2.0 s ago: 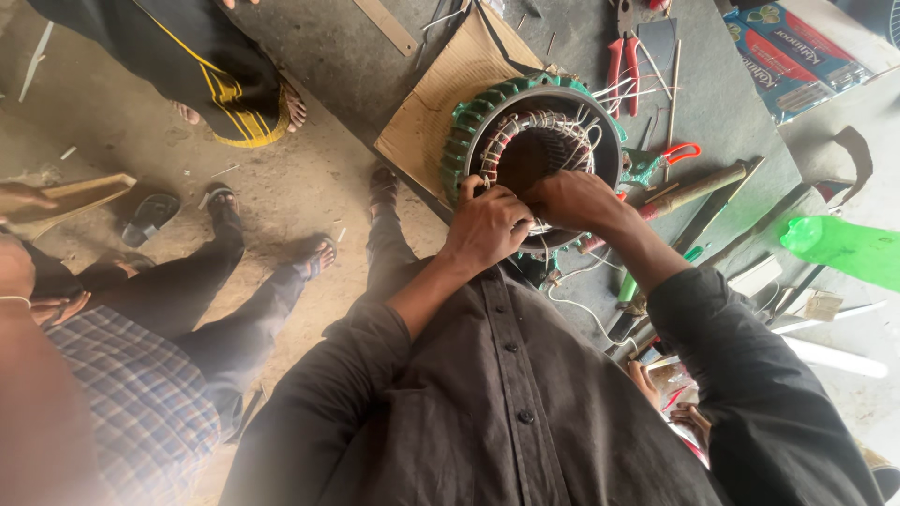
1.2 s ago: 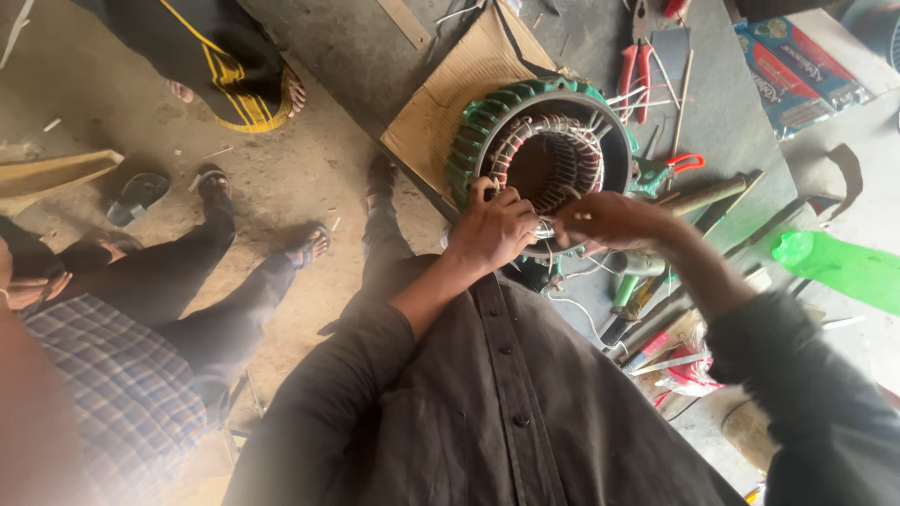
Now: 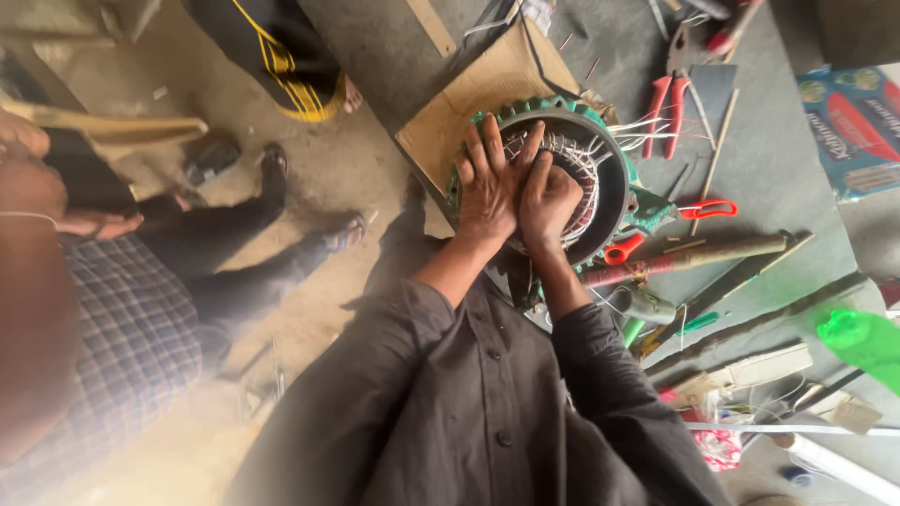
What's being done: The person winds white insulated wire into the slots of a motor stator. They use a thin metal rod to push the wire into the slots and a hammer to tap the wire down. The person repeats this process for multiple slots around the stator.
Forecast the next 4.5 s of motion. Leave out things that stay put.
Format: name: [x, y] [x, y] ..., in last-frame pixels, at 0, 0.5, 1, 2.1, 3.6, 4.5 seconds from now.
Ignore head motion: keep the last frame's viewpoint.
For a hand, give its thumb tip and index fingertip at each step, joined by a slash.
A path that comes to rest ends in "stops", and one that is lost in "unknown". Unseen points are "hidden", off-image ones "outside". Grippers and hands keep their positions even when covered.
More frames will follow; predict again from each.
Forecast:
green-handled mallet: [640, 311] [640, 311] [647, 316] [549, 259] [580, 225] hidden
white binding cord: [544, 240] [555, 226] [530, 183] [514, 167] [504, 318] [631, 294]
left hand: [529, 164]/[537, 117] [557, 212]/[555, 185] [556, 127]/[546, 167] [519, 62]/[518, 126] [520, 350]/[489, 337] [629, 351]/[562, 330]
right hand: [545, 153]/[535, 189] [566, 238]/[575, 230] [634, 305]/[663, 319] [539, 284]/[539, 288] [597, 239]/[588, 257] [689, 307]/[640, 284]

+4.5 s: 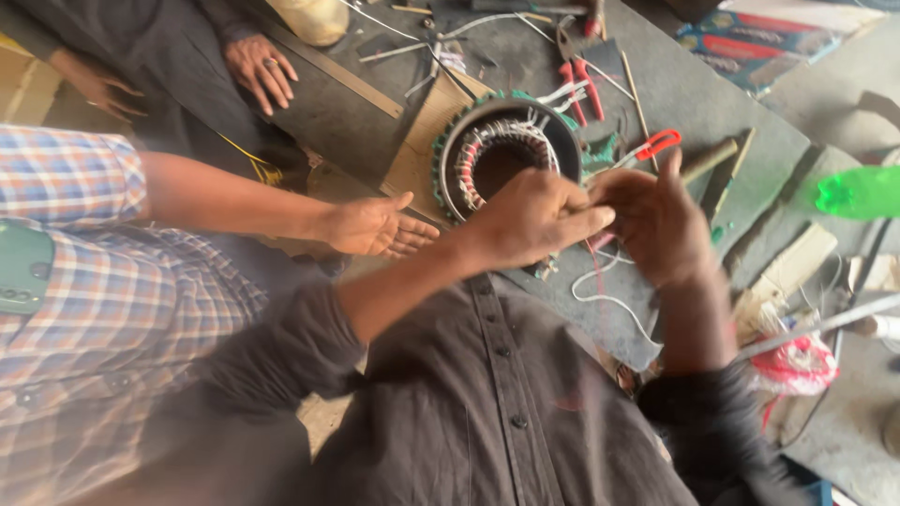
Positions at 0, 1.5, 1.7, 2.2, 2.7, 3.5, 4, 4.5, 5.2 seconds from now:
white binding cord: [598, 186] [557, 136] [544, 161] [565, 143] [564, 141] [550, 164] [525, 193] [463, 204] [513, 223]
left hand: [607, 205]/[557, 232] [554, 117]/[543, 113] [552, 126]/[543, 123] [563, 138]/[550, 138] [556, 136]/[544, 142] [531, 150]/[524, 155] [501, 184]/[499, 183] [461, 241]/[452, 226] [465, 224]/[533, 237]
right hand: [654, 185]/[609, 191] [550, 248]/[552, 253] [546, 249]/[548, 253] [547, 224]/[550, 228] [541, 225]/[547, 235] [550, 246]/[548, 248] [542, 262]/[543, 256] [536, 266]/[537, 261] [545, 245]/[547, 243]

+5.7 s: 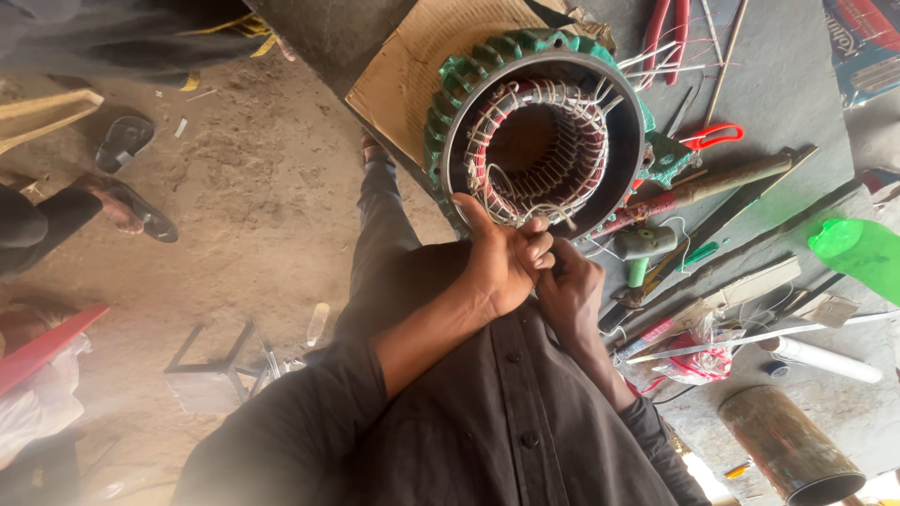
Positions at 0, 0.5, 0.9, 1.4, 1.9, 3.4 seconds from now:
white binding cord: [509, 197] [518, 202] [526, 207] [529, 192] [540, 169] hidden
left hand: [453, 197]/[523, 230] [554, 262]/[547, 229] [574, 302]/[575, 267] [529, 247]/[546, 230] [533, 252]/[523, 224] [529, 220]/[534, 201]
right hand: [543, 259]/[544, 244] [553, 181]/[549, 158] [542, 166]/[536, 161] [560, 147]/[536, 136] [559, 143]/[575, 154] [583, 128]/[582, 150]

